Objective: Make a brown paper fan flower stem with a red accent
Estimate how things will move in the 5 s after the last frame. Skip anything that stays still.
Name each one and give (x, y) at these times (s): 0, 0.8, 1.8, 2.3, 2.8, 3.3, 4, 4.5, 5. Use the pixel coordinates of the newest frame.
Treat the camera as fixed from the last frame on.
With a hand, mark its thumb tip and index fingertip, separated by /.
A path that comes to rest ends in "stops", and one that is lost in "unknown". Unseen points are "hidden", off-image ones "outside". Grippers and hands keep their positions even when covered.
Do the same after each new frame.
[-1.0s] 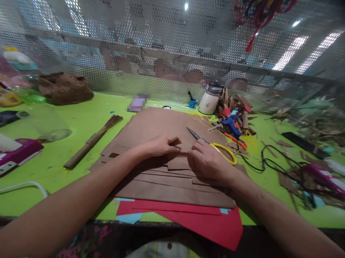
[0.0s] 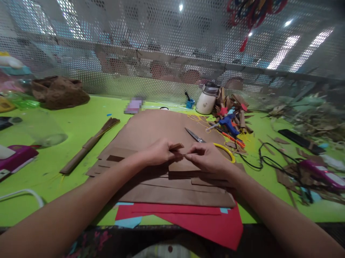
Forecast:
small creased brown paper rectangle: (184, 163) (185, 165) (184, 166) (188, 166) (187, 154) (179, 153) (182, 153) stops
pleated brown paper bundle: (176, 147) (176, 147) (170, 145) (168, 145) (165, 137) (172, 147) (175, 148) stops
left hand: (183, 157)/(178, 160) (182, 157)/(181, 160) (177, 157)/(174, 160) (177, 158)/(175, 159) (178, 146)/(179, 148) (176, 155)/(176, 156) stops
right hand: (188, 158)/(187, 159) (195, 155)/(197, 159) (191, 156)/(193, 161) (193, 160)/(184, 152) (193, 153)/(185, 154) (183, 156)/(182, 158) (189, 155)/(187, 158) (189, 157)/(189, 157) (189, 156)/(190, 160)

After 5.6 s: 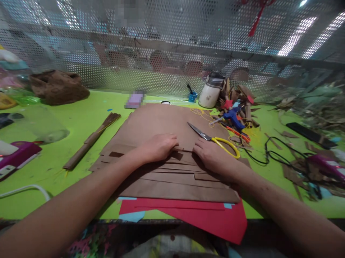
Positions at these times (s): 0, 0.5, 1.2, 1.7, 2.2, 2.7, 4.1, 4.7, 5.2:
small creased brown paper rectangle: (187, 152) (185, 152) (184, 156) (188, 158) (191, 157) (193, 156) (186, 147) (183, 147) (184, 149)
pleated brown paper bundle: (176, 148) (174, 149) (174, 139) (181, 143) (180, 146) (178, 145) (177, 143) stops
left hand: (175, 148)/(173, 152) (172, 149)/(171, 153) (182, 150)/(178, 151) (188, 151)/(184, 156) (187, 153)/(181, 158) (188, 153)/(182, 157) (182, 146)/(179, 151) (181, 150)/(178, 151) (177, 149)/(177, 151)
right hand: (197, 154)/(197, 156) (196, 155)/(197, 157) (198, 153)/(197, 153) (194, 152)/(195, 155) (196, 150)/(197, 153) (199, 148)/(200, 152) (189, 150)/(191, 155) (187, 150)/(184, 152) (191, 151)/(191, 156)

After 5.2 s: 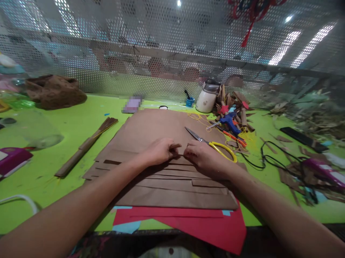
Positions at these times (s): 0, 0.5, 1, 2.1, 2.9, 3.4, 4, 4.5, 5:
small creased brown paper rectangle: (182, 154) (181, 153) (182, 156) (181, 160) (186, 164) (187, 163) (188, 162) (190, 157) (189, 159)
pleated brown paper bundle: (175, 147) (175, 152) (172, 153) (172, 143) (177, 148) (180, 152) (173, 147) (170, 142) (166, 131)
left hand: (175, 154)/(175, 156) (177, 154)/(172, 157) (175, 153)/(170, 156) (181, 154)/(175, 153) (185, 160)/(181, 161) (187, 162)/(181, 167) (180, 161)/(177, 161) (180, 156)/(177, 155) (180, 140)/(181, 144)
right hand: (188, 156)/(189, 161) (186, 155)/(188, 159) (194, 157)/(192, 160) (196, 159)/(196, 161) (192, 157)/(195, 160) (191, 161)/(193, 166) (196, 157)/(199, 160) (200, 154)/(190, 143) (193, 155)/(186, 157)

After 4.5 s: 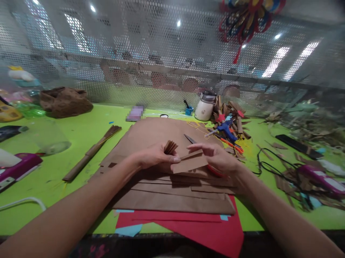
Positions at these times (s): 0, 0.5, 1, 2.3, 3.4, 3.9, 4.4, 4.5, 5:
small creased brown paper rectangle: (189, 161) (188, 163) (180, 154) (181, 160) (181, 160) (184, 161) (188, 161) (188, 161) (190, 158)
pleated brown paper bundle: (170, 148) (167, 137) (169, 146) (173, 159) (172, 147) (176, 152) (180, 157) (180, 158) (176, 154)
left hand: (180, 160)/(177, 160) (180, 146)/(181, 149) (176, 156)/(171, 157) (171, 157)/(169, 160) (180, 157)/(174, 159) unknown
right hand: (198, 159)/(189, 149) (192, 160)/(185, 162) (186, 158)/(183, 159) (189, 162)/(191, 164) (192, 166)/(190, 163) (190, 159)/(190, 161) (192, 159)/(190, 162) (192, 158)/(191, 161) (198, 154)/(199, 156)

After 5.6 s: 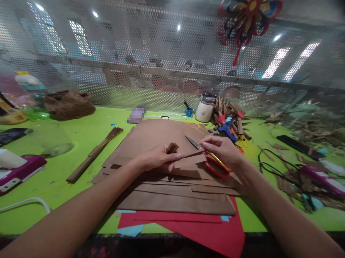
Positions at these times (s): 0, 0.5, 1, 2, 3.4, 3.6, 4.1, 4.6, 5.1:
small creased brown paper rectangle: (189, 160) (190, 159) (183, 160) (182, 161) (184, 165) (182, 162) (184, 162) (186, 163) (187, 168)
pleated brown paper bundle: (172, 148) (177, 155) (175, 155) (174, 157) (177, 161) (173, 155) (175, 151) (175, 153) (175, 155)
left hand: (183, 156)/(179, 161) (189, 164)/(188, 174) (178, 161)/(178, 163) (178, 161)/(173, 164) (174, 167)/(175, 168) (177, 160)/(171, 164) (182, 161)/(178, 162) unknown
right hand: (205, 144)/(202, 146) (196, 160)/(193, 161) (191, 161)/(185, 165) (186, 163)/(185, 165) (193, 168)/(193, 171) (193, 168)/(194, 170) (193, 165)/(190, 163) (190, 161)/(194, 166) (193, 162)/(197, 170)

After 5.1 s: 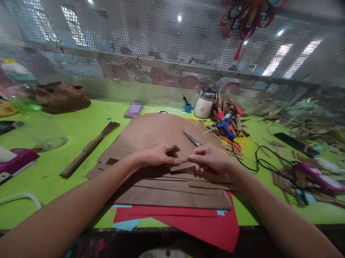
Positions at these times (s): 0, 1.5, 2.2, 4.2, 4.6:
small creased brown paper rectangle: (184, 164) (188, 137) (180, 154) hidden (180, 153)
pleated brown paper bundle: (172, 150) (160, 136) (168, 150) (167, 146) (167, 145)
left hand: (181, 163)/(176, 165) (173, 143)/(173, 144) (174, 155)/(167, 158) (174, 155)/(168, 156) (178, 157)/(173, 156)
right hand: (190, 158)/(194, 166) (192, 148)/(187, 150) (184, 156)/(180, 158) (194, 163)/(190, 163) (193, 159)/(187, 158)

